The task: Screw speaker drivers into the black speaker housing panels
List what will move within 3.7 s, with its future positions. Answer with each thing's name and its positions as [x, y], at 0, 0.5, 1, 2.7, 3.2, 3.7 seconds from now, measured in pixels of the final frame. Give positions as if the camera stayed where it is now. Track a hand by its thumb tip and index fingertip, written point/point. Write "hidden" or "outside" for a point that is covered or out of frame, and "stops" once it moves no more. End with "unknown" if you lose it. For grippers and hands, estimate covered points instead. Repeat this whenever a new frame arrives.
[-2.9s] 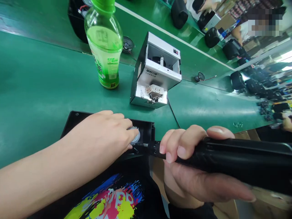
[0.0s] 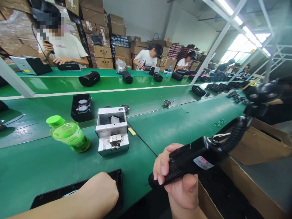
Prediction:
black electric screwdriver: [189, 159] [181, 162] [190, 166] [88, 190] [89, 183] [120, 182]
right hand: [193, 178]/[167, 150] [185, 176]/[159, 148] [206, 184]/[166, 153] [92, 209]/[83, 177] [88, 207]/[87, 170] [128, 185]/[123, 157]

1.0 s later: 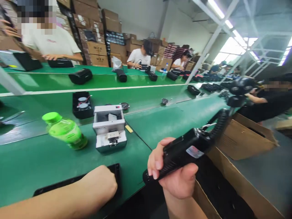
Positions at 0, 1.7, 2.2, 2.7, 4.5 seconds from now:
black electric screwdriver: [181, 153] [91, 177] [91, 172] [121, 167] hidden
right hand: [194, 166]/[161, 144] [96, 191]/[84, 168] [93, 190]/[87, 162] [129, 164]/[123, 145] unknown

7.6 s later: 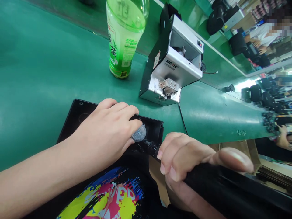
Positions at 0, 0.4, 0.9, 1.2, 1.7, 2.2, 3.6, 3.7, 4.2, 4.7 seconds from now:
black electric screwdriver: hidden [208, 185] [253, 187] hidden hidden hidden hidden hidden hidden hidden
left hand: [128, 135]/[136, 129] [130, 137]/[136, 131] [128, 134]/[136, 129] [128, 131]/[138, 128] [116, 138]/[120, 112] [108, 132]/[116, 118] [108, 126]/[124, 117] [108, 126]/[123, 118] [105, 123]/[121, 116] [118, 129]/[122, 116]

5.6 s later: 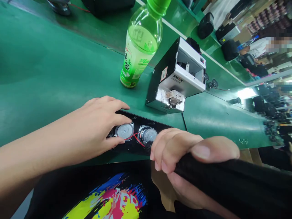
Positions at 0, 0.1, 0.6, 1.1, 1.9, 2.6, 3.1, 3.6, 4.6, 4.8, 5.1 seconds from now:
black electric screwdriver: [217, 179] hidden hidden hidden hidden [247, 78] [245, 82] [224, 96] hidden hidden hidden
left hand: [122, 136]/[129, 126] [121, 138]/[129, 127] [119, 138]/[128, 128] [118, 130]/[129, 123] [122, 132]/[130, 126] [122, 131]/[130, 127] [121, 135]/[129, 128] [119, 135]/[130, 125] [120, 132]/[128, 124] [120, 134]/[129, 124] [120, 135]/[128, 126]

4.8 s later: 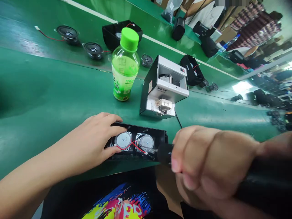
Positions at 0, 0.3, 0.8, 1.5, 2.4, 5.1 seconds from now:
black electric screwdriver: hidden [182, 172] [160, 166] [157, 148] [157, 199] outside
left hand: [118, 145]/[126, 134] [119, 146]/[125, 137] [119, 149]/[124, 140] [118, 147]/[122, 141] [120, 146]/[123, 139] [136, 139]/[132, 149]

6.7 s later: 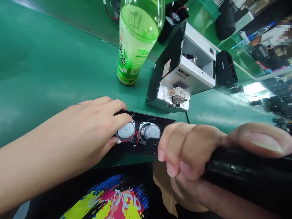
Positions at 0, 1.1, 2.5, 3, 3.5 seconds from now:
left hand: [115, 134]/[124, 128] [115, 137]/[124, 130] [120, 146]/[121, 102] [127, 150]/[121, 99] [129, 152]/[122, 98]

